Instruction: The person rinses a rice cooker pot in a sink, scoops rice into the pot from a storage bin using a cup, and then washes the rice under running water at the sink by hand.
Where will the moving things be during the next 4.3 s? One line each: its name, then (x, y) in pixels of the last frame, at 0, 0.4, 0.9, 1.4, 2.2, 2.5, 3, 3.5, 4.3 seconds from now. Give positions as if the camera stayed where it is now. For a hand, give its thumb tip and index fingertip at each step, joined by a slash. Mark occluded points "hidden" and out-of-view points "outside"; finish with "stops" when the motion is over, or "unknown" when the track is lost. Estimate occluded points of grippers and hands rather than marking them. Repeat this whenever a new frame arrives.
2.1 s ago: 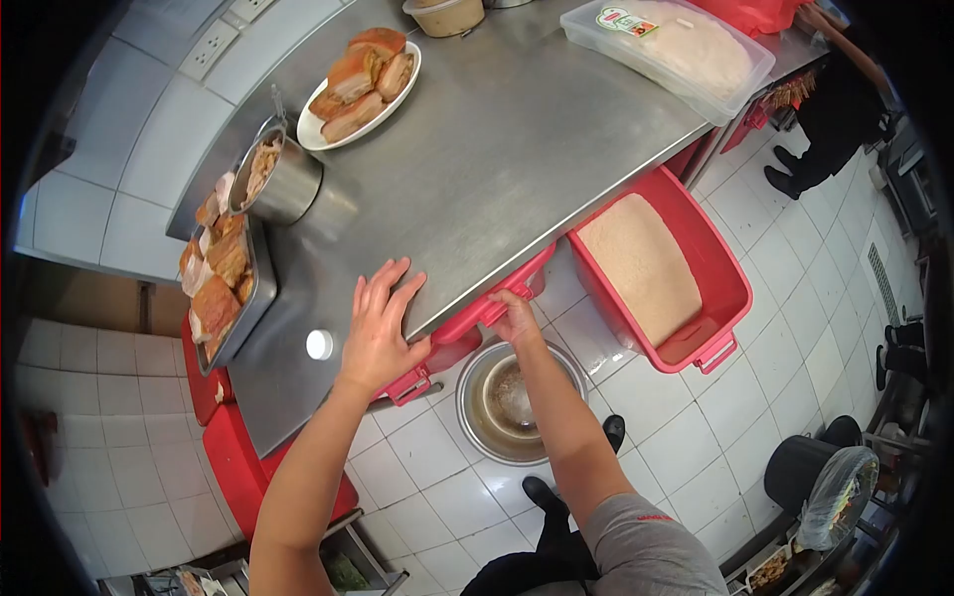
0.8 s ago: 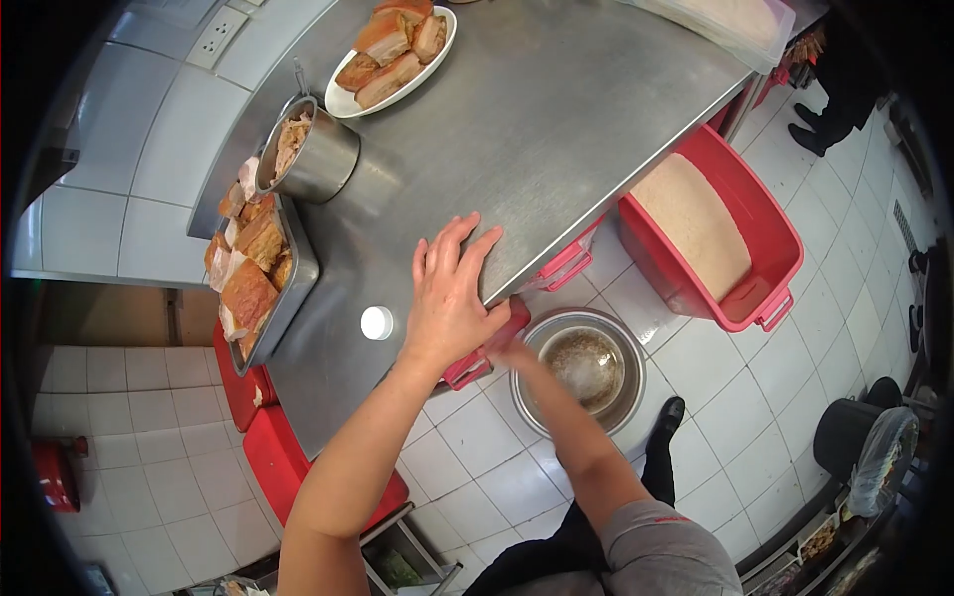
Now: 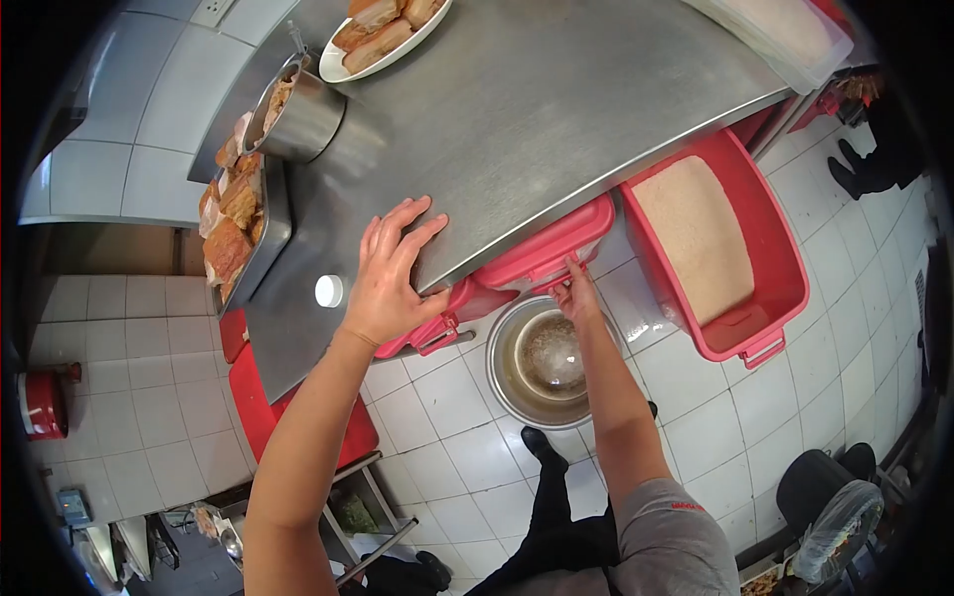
red bin with plastic liner: (552, 273) (569, 308) (578, 318) stops
red bin lid with tape label: (546, 244) (571, 272) (581, 325) (581, 325) (591, 311) (621, 335) (622, 365) (501, 343) (417, 335)
right hand: (568, 258)/(566, 257) (598, 339)/(595, 334) (663, 353)/(664, 352) (662, 331)/(662, 340) (654, 318)/(638, 316) (644, 322)/(640, 301) (714, 434)/(696, 412) (618, 365)/(604, 340) (459, 294)/(465, 280)

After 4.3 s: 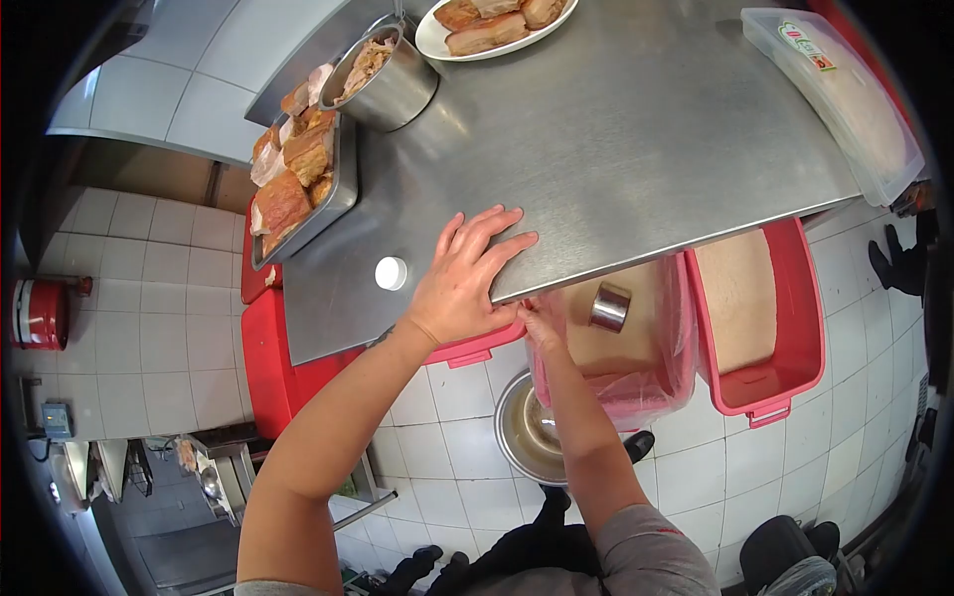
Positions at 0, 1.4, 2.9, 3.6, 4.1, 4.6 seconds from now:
red bin lid with tape label: (477, 340) (533, 307) (533, 307) (420, 348) (433, 344) (582, 345)
steel measuring cup: (610, 307) (611, 304) (629, 307) (753, 331) stops
left hand: (510, 303)/(532, 239) (505, 296)/(532, 238) (512, 296)/(537, 237) (435, 378)/(416, 369) (409, 345)/(417, 340) (557, 398)/(525, 383)
right hand: (510, 298)/(516, 284) (593, 317)/(636, 300) (645, 330)/(639, 307) (499, 287)/(521, 275) (537, 267)/(547, 271) (696, 365)/(708, 364)

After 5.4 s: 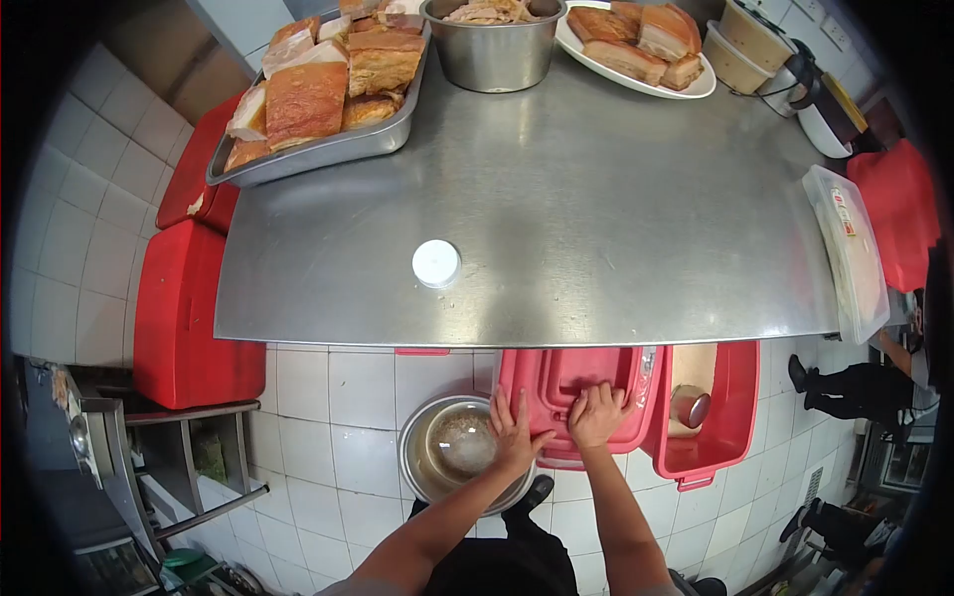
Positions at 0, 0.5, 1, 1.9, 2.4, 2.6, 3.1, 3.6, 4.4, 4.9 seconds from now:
red bin with plastic liner: (577, 410) (583, 350) (595, 319) stops
red bin lid with tape label: (578, 387) (580, 341) hidden hidden (598, 304) stops
steel measuring cup: (689, 407) (689, 407) (689, 407) (682, 395) (687, 395) (709, 408) (680, 431) (675, 433) (661, 389) (718, 405)
left hand: (554, 432)/(522, 389) (508, 403)/(511, 386) (334, 264)/(313, 236) (292, 255)/(292, 237) (312, 253)/(305, 237) (317, 255)/(307, 236) (338, 258)/(319, 237) (340, 261)/(323, 239) (303, 265)/(298, 241) (311, 257)/(304, 235)
right hand: (587, 390)/(589, 393) (593, 297)/(599, 285) (648, 428)/(653, 417) (668, 400)/(699, 394) (693, 415)/(699, 392) (711, 432)/(721, 406) (676, 461)/(714, 424) (664, 460)/(686, 452) (663, 405)/(668, 377) (722, 429)/(728, 402)

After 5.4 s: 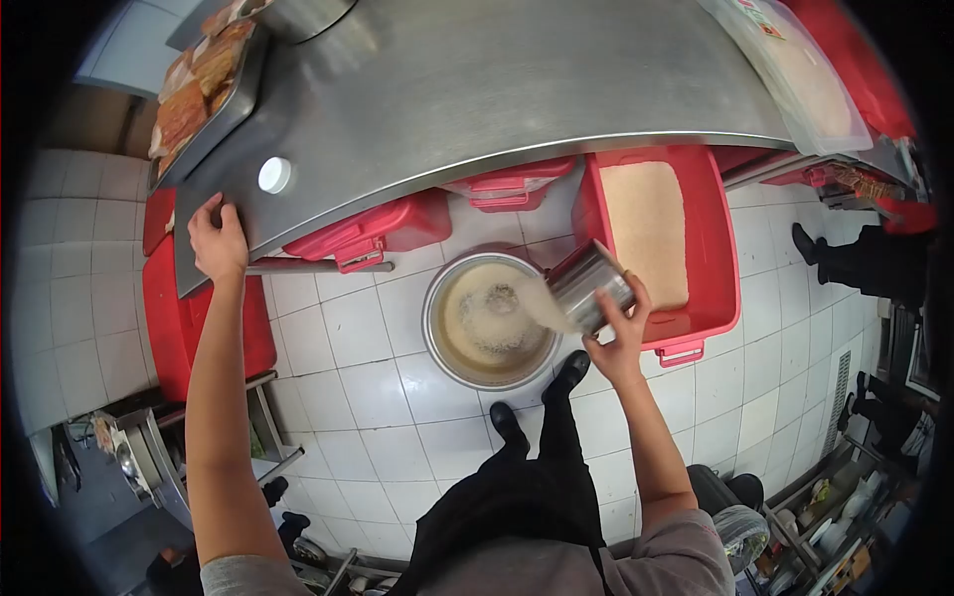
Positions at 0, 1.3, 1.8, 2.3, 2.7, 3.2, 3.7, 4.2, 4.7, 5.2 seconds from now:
steel measuring cup: (590, 288) (659, 277) (650, 260) (615, 241) (636, 205) (646, 284) (667, 258) (561, 284) (665, 184) (634, 283)
left hand: (226, 205)/(217, 196) (216, 214)/(213, 201) (223, 206)/(216, 196) (224, 207)/(217, 197) (210, 218)/(209, 205) (212, 218)/(209, 205) (219, 210)/(212, 199) (225, 205)/(216, 197) (212, 214)/(211, 202) (206, 223)/(205, 210)
right hand: (598, 326)/(599, 292) (676, 291)/(672, 261) (668, 294)/(686, 241) (614, 275)/(613, 274) (639, 202)/(633, 179) (658, 284)/(649, 258) (684, 286)/(687, 246) (566, 320)/(553, 321) (660, 198)/(660, 167) (642, 288)/(630, 264)

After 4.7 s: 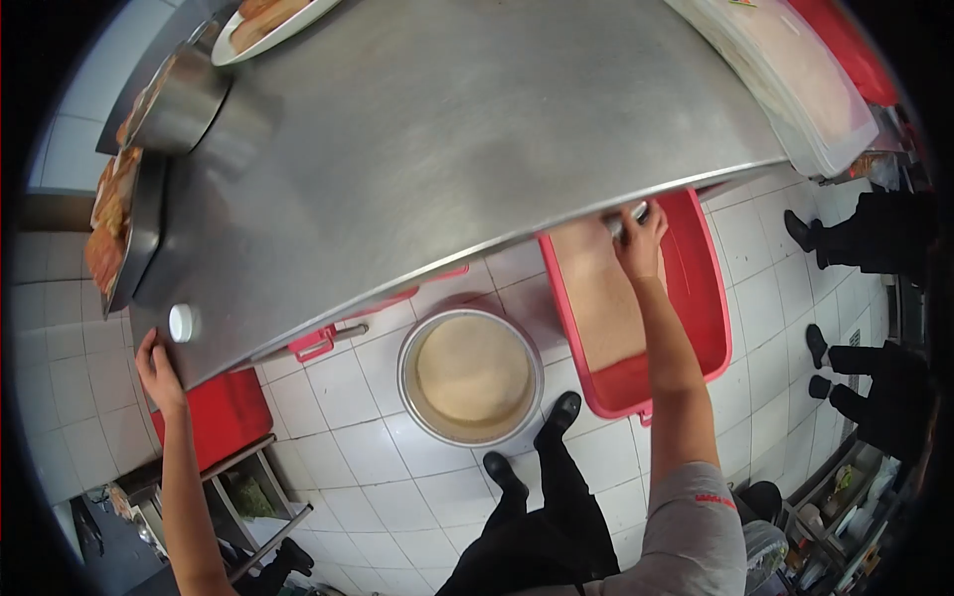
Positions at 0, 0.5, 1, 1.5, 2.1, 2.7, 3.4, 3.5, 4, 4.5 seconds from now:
steel measuring cup: (628, 221) (607, 332) (637, 321) (512, 375) (618, 234) (611, 328) (620, 313) (610, 322) (476, 401) (622, 299)
right hand: (624, 237)/(618, 201) (618, 335)/(602, 309) (661, 348)/(660, 301) (519, 432)/(495, 426) (620, 238)/(646, 211) (622, 331)/(602, 305) (647, 349)/(646, 304) (636, 366)/(639, 313) (494, 450)/(458, 467) (634, 359)/(633, 329)

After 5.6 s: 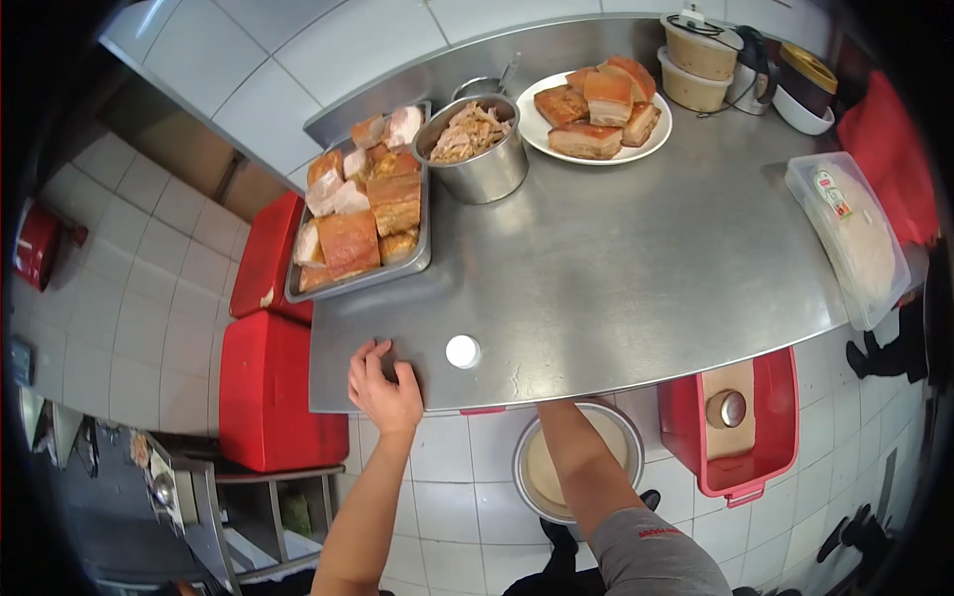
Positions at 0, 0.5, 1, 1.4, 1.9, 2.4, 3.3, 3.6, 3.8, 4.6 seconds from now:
red rice storage bin: (730, 420) (730, 420) (730, 420) (730, 420) (730, 420) (750, 428) (717, 339) (702, 335) stops
red bin lid with white label: hidden hidden (596, 416) (772, 421) (773, 405) (768, 404) (749, 343) (702, 339) stops
metal rice cooker pot: (577, 460) (577, 460) (577, 460) (577, 460) (577, 460) (577, 460) (577, 460) (577, 460) (573, 464) (557, 524)
left hand: (399, 365)/(388, 348) (404, 369)/(392, 349) (401, 367)/(391, 350) (517, 447)/(485, 440) (732, 455)/(704, 434) (731, 467)/(694, 450) (597, 533)/(580, 524) (548, 532)/(534, 528) (525, 493)/(514, 500) (501, 557)/(503, 561)
right hand: (525, 357)/(527, 356) (519, 335)/(512, 332) (662, 428)/(667, 397) (797, 481)/(794, 458) (785, 444)/(804, 420) (760, 446)/(778, 424) (742, 341)/(743, 346) (623, 472)/(608, 447) (631, 458)/(646, 435) (628, 488)/(629, 484)

